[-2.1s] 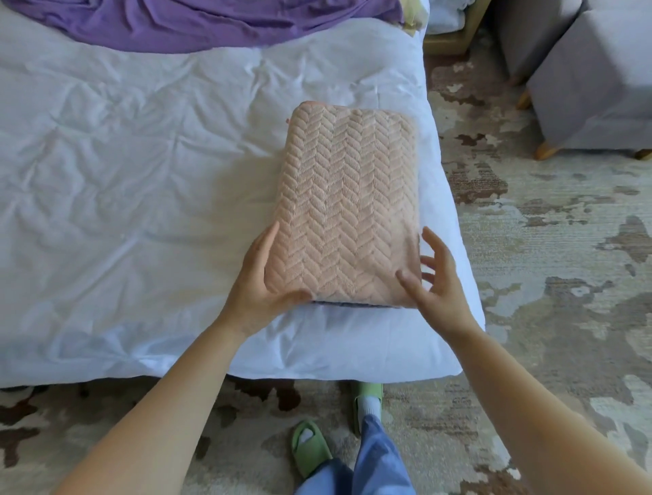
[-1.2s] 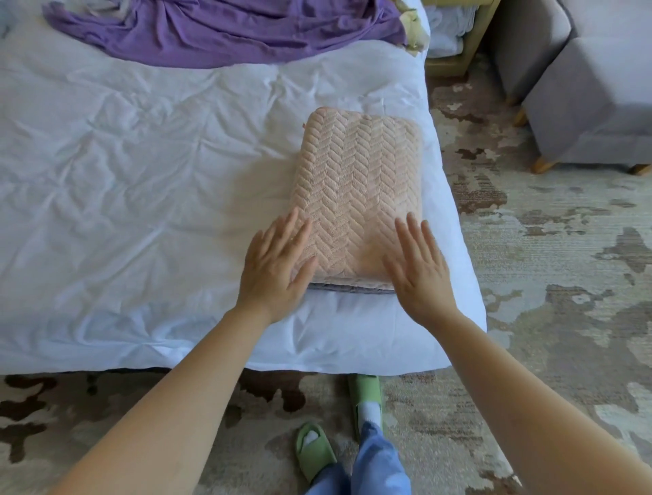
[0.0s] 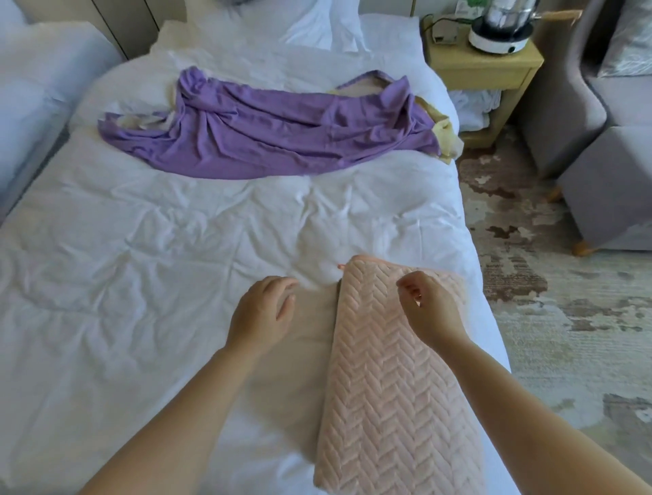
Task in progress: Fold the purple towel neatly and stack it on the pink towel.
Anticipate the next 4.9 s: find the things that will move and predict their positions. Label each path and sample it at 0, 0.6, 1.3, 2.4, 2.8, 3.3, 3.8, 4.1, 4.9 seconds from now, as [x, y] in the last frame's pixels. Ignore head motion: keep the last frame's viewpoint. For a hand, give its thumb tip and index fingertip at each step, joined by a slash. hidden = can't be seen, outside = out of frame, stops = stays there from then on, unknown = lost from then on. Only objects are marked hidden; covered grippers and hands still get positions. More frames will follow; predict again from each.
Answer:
purple towel with yellow edge: [285, 128] [285, 128] [269, 144] [210, 184] [129, 187] [68, 147] [83, 202] [34, 129] [87, 146]
left hand: [290, 297]/[292, 284] [188, 235]/[180, 216] [213, 217]/[208, 199] [103, 143]/[111, 144] outside outside outside unknown
right hand: [401, 289]/[397, 285] [260, 245]/[263, 238] [276, 175]/[280, 166] [136, 153]/[148, 159] [73, 95]/[90, 98] outside outside outside unknown

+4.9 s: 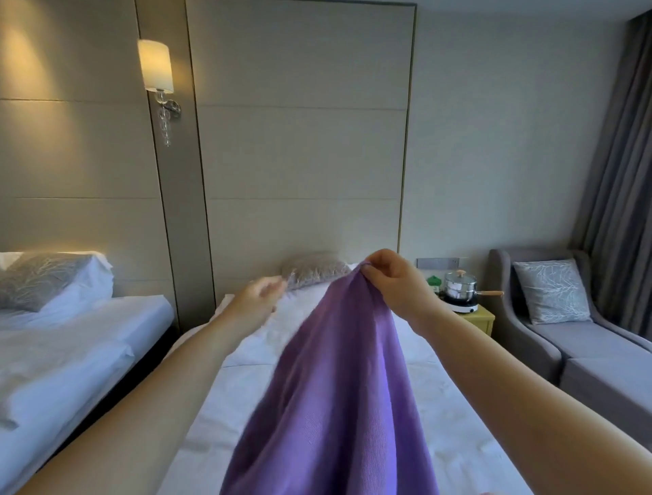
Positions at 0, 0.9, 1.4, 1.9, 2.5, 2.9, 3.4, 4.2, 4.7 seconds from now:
purple towel with yellow edge: [341, 408] [314, 421] [327, 412] [320, 407] [342, 440] [305, 409] [334, 432] [284, 395] [299, 397]
left hand: [283, 277]/[291, 284] [305, 263]/[318, 263] [328, 307]/[328, 297] [307, 266]/[318, 266] [331, 318]/[335, 321] [285, 272]/[292, 280] [345, 383]/[340, 375] [271, 264]/[289, 277] [274, 298]/[268, 294]
right hand: [365, 264]/[362, 268] [342, 363]/[342, 361] [343, 285]/[346, 295] [358, 361]/[361, 359] [331, 300]/[336, 308] [353, 338]/[356, 348] [347, 291]/[344, 301] [316, 384]/[315, 374] [344, 290]/[338, 288]

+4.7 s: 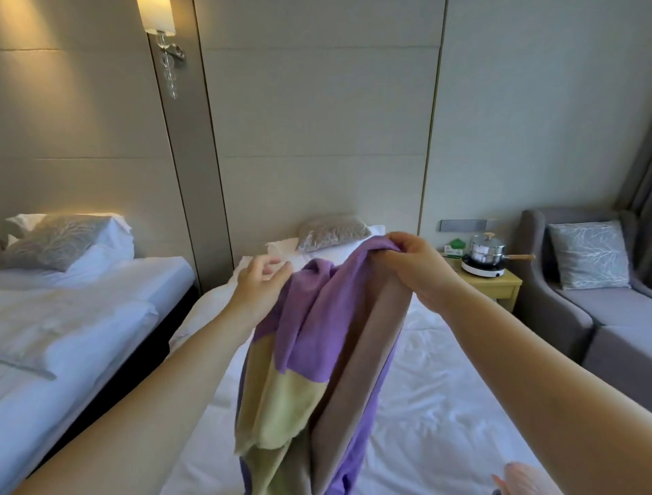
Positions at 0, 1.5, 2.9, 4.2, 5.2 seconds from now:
purple towel with yellow edge: [321, 373] [325, 403] [318, 395] [310, 353] [301, 373]
left hand: [291, 262]/[284, 258] [327, 242]/[325, 253] [317, 238]/[324, 248] [207, 186]/[194, 210] [322, 187]/[328, 194]
right hand: [373, 254]/[367, 252] [325, 283]/[330, 285] [328, 303]/[328, 296] [369, 294]/[379, 287] [365, 333]/[367, 301]

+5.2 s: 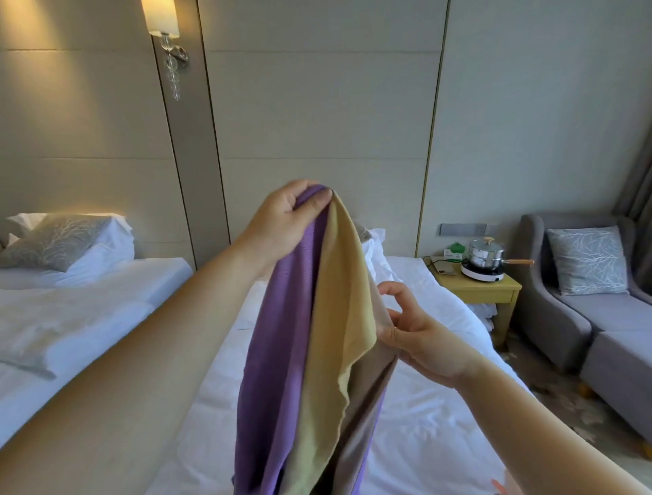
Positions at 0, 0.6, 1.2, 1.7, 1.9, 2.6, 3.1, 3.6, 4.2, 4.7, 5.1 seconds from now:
purple towel with yellow edge: [306, 373] [302, 375] [308, 406] [300, 404] [299, 406] [300, 403] [299, 399] [302, 388] [324, 414] [340, 430] [325, 413]
left hand: [328, 191]/[334, 197] [315, 221]/[324, 225] [310, 259]/[318, 275] [311, 236]/[317, 249] [311, 232]/[319, 245] [298, 222]/[307, 239] [299, 225]/[307, 241] [286, 221]/[293, 230] [342, 293]/[351, 305] [356, 324]/[365, 336] [348, 274]/[360, 283]
right hand: [369, 334]/[371, 302] [324, 273]/[318, 259] [340, 292]/[358, 295] [322, 303]/[325, 326] [321, 308]/[323, 322] [301, 312]/[308, 302] [313, 300]/[320, 303] [326, 317]/[331, 315] [338, 307]/[341, 302] [354, 323]/[360, 317] [345, 311]/[350, 298]

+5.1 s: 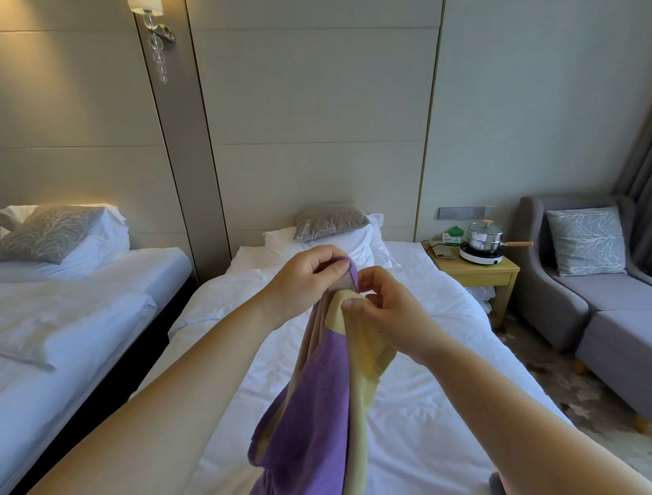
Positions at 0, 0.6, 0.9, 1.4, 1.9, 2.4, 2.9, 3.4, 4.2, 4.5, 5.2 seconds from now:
purple towel with yellow edge: [324, 403] [314, 373] [325, 393] [328, 364] [332, 385] [341, 378] [340, 397] [329, 380] [340, 387] [341, 388] [331, 388]
left hand: [345, 260]/[358, 270] [269, 209]/[269, 222] [338, 262]/[348, 291] [268, 178]/[281, 190] [354, 279]/[344, 297] [318, 245]/[336, 246] [369, 290]/[346, 307] [335, 277]/[331, 286] [343, 262]/[353, 265] [316, 277]/[351, 267] [347, 288]/[342, 286]
right hand: [342, 299]/[348, 285] [358, 289]/[361, 282] [336, 286]/[335, 281] [367, 329]/[378, 324] [346, 285]/[349, 282] [369, 316]/[389, 302] [362, 287]/[365, 276] [373, 292]/[374, 288] [344, 294]/[376, 287] [356, 307]/[356, 301] [365, 286]/[366, 285]

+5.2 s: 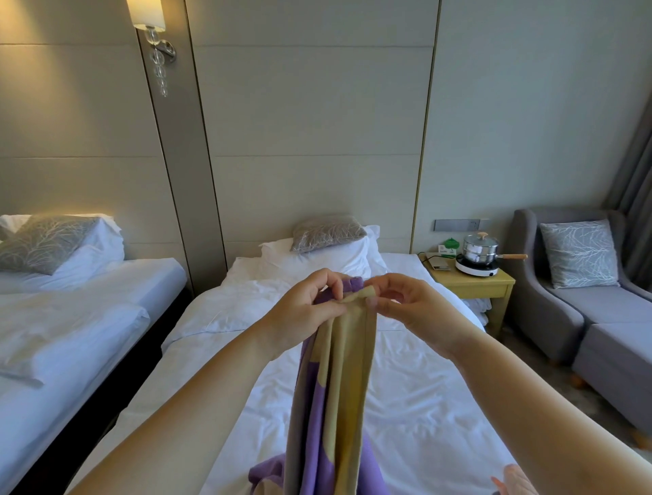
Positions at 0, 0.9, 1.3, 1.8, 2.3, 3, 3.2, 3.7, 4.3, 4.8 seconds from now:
purple towel with yellow edge: [331, 408] [325, 406] [324, 410] [302, 356] [300, 362] [297, 373] [303, 361] [320, 399] [302, 360] [321, 404]
left hand: [347, 304]/[342, 303] [344, 272]/[334, 258] [350, 244]/[353, 251] [284, 172]/[289, 177] [255, 192]/[260, 202] [287, 185]/[294, 192] [259, 188]/[267, 200] [348, 262]/[350, 296] [272, 162]/[270, 186] [352, 282]/[345, 300]
right hand: [365, 302]/[366, 301] [350, 282]/[358, 281] [345, 285]/[350, 281] [337, 327]/[340, 333] [350, 309]/[361, 311] [316, 316]/[325, 333] [349, 282]/[347, 293] [342, 280]/[333, 284] [347, 305]/[348, 312] [338, 264]/[328, 288]

